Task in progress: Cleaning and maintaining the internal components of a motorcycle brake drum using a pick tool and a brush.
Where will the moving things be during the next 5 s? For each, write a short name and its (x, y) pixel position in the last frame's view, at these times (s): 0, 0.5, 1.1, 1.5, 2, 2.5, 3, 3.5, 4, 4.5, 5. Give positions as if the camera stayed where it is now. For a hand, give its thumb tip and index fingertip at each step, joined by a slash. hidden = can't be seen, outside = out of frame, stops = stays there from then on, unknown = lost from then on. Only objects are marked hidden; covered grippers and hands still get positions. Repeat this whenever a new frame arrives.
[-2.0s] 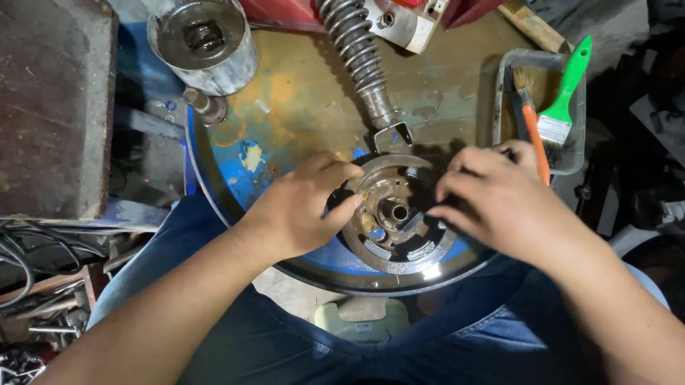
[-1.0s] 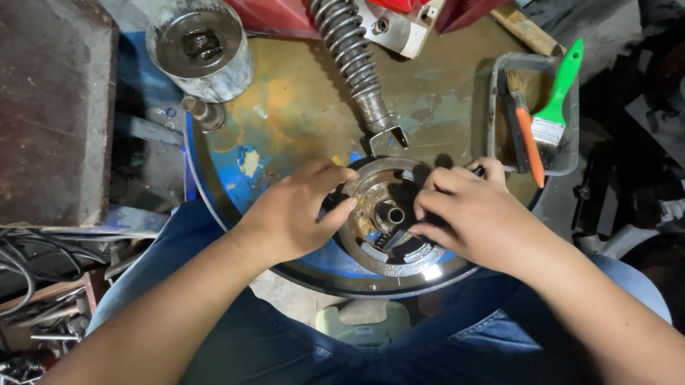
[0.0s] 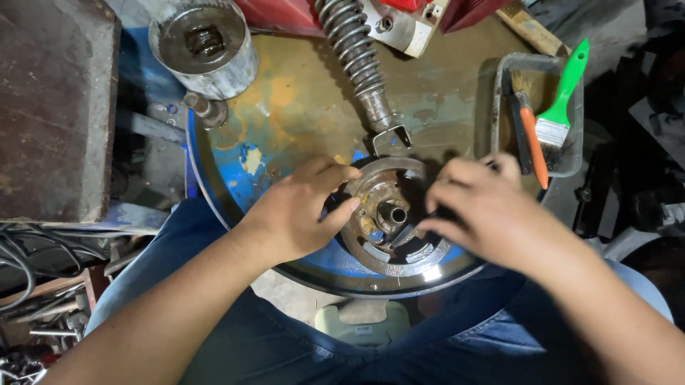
small black wire brush: (424, 221) (429, 218) (423, 220) (425, 220) (434, 208) (454, 188) (440, 199) (414, 206) (429, 202) (414, 200) (417, 204)
right hand: (423, 240)/(429, 210) (427, 232)/(438, 205) (420, 233)/(431, 208) (423, 226)/(438, 208) (429, 225)/(445, 197) (443, 203)/(460, 186) (460, 207)/(437, 186) (437, 224)/(412, 193) (459, 215)/(429, 197) (439, 217)/(414, 193) (447, 220)/(415, 197)

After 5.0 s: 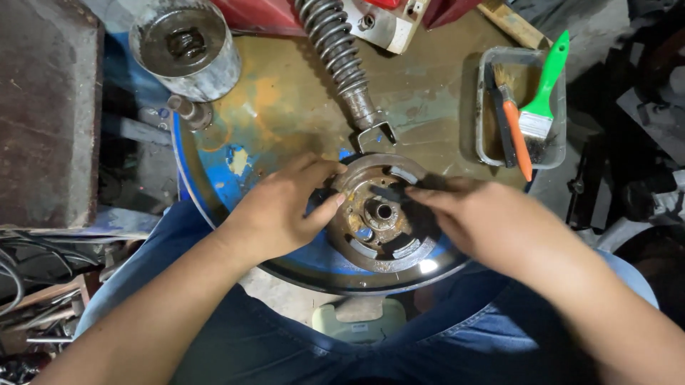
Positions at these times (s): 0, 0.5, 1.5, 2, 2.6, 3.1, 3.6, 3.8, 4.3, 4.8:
small black wire brush: (407, 199) (410, 200) (395, 201) (404, 196) (417, 211) (407, 207) (409, 224) (406, 206) (411, 224) (405, 204)
right hand: (436, 215)/(404, 193) (435, 215)/(408, 194) (418, 214)/(393, 195) (422, 209)/(398, 190) (438, 224)/(418, 204) (422, 231)/(406, 201) (421, 249)/(411, 224) (420, 234)/(408, 204) (423, 252)/(414, 232) (418, 232)/(408, 204)

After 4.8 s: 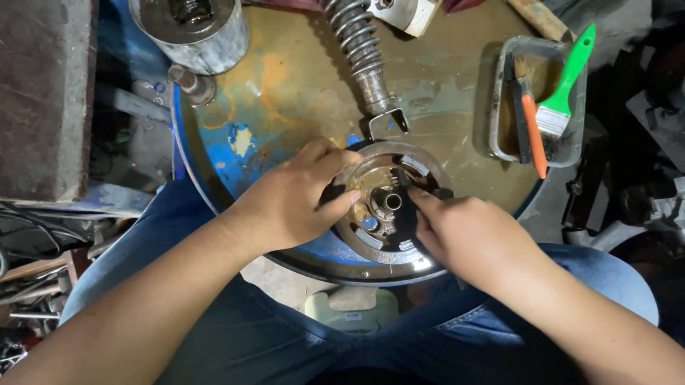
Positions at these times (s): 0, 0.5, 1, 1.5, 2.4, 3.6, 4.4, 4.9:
small black wire brush: (411, 196) (418, 215) (415, 200) (418, 206) (413, 197) (417, 210) (419, 218) (410, 244)
right hand: (423, 224)/(413, 196) (428, 243)/(415, 220) (423, 230)/(411, 198) (428, 237)/(418, 216) (423, 227)/(410, 195) (425, 243)/(409, 214) (424, 245)/(409, 219) (421, 276)/(405, 241)

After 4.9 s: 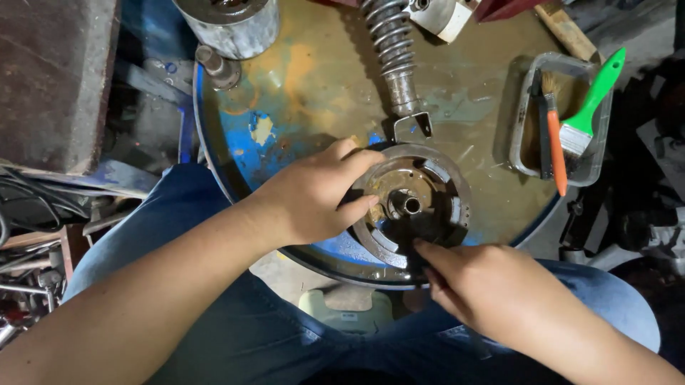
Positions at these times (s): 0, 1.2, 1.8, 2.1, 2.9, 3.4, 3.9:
small black wire brush: (422, 250) (397, 226) (446, 179) (429, 175) (424, 164) (425, 161) (441, 161)
left hand: (375, 200)/(380, 157) (374, 201)/(380, 158) (372, 198)/(377, 155) (371, 196)/(379, 156) (375, 197)/(379, 157) (374, 197)/(378, 155) (372, 186)/(372, 156)
right hand: (431, 283)/(417, 246) (399, 248)/(385, 220) (464, 194)/(458, 181) (434, 180)/(435, 176) (396, 194)/(401, 193) (399, 194)/(407, 190) (417, 174)/(423, 174)

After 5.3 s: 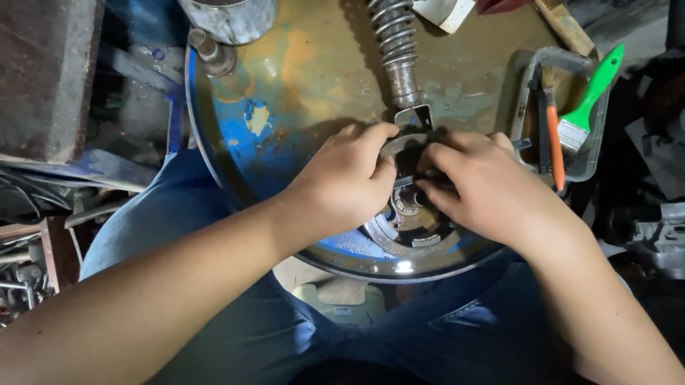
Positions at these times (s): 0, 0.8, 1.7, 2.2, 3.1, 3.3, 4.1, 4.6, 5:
small black wire brush: (455, 166) hidden (469, 151) (464, 162) (462, 150) (451, 154) (461, 154) (457, 158) (464, 151)
left hand: (389, 156)/(395, 128) (389, 157)/(398, 128) (397, 142)/(400, 130) (390, 149)/(401, 133) (387, 146)/(382, 171) (388, 145)/(380, 169) (389, 146)/(386, 170) (396, 143)/(378, 170) (397, 139)/(378, 168)
right hand: (424, 190)/(426, 171) (417, 177)/(410, 168) (422, 170)/(417, 159) (420, 185)/(408, 171) (424, 176)/(414, 167) (418, 181)/(410, 175) (425, 178)/(412, 170) (424, 186)/(406, 178) (429, 179)/(411, 170)

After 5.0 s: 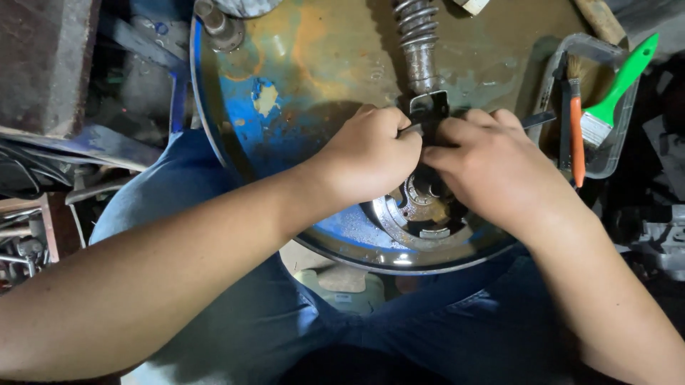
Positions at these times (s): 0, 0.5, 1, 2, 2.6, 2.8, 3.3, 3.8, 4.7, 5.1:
round metal brake drum: (428, 186) (432, 186) (431, 184) (432, 188) (439, 189) (441, 190) (443, 192) (435, 191) (429, 189) (427, 189)
small black wire brush: (482, 142) (506, 142) (523, 134) (525, 139) (517, 160) (514, 165) (507, 172) (501, 175) (505, 156) (487, 183)
left hand: (413, 127)/(392, 157) (413, 132)/(409, 155) (402, 154)/(393, 141) (407, 156)/(398, 139) (411, 163)/(407, 150) (413, 163)/(412, 149) (415, 162)/(411, 153) (405, 160)/(403, 152) (402, 156)/(388, 153) (395, 156)/(381, 154)
right hand: (443, 170)/(424, 160) (470, 162)/(462, 144) (499, 145)/(497, 125) (511, 149)/(508, 130) (498, 174)/(492, 155) (465, 180)/(474, 161) (442, 186)/(450, 186) (443, 192)/(453, 195) (457, 171)/(456, 159) (475, 193)/(471, 179)

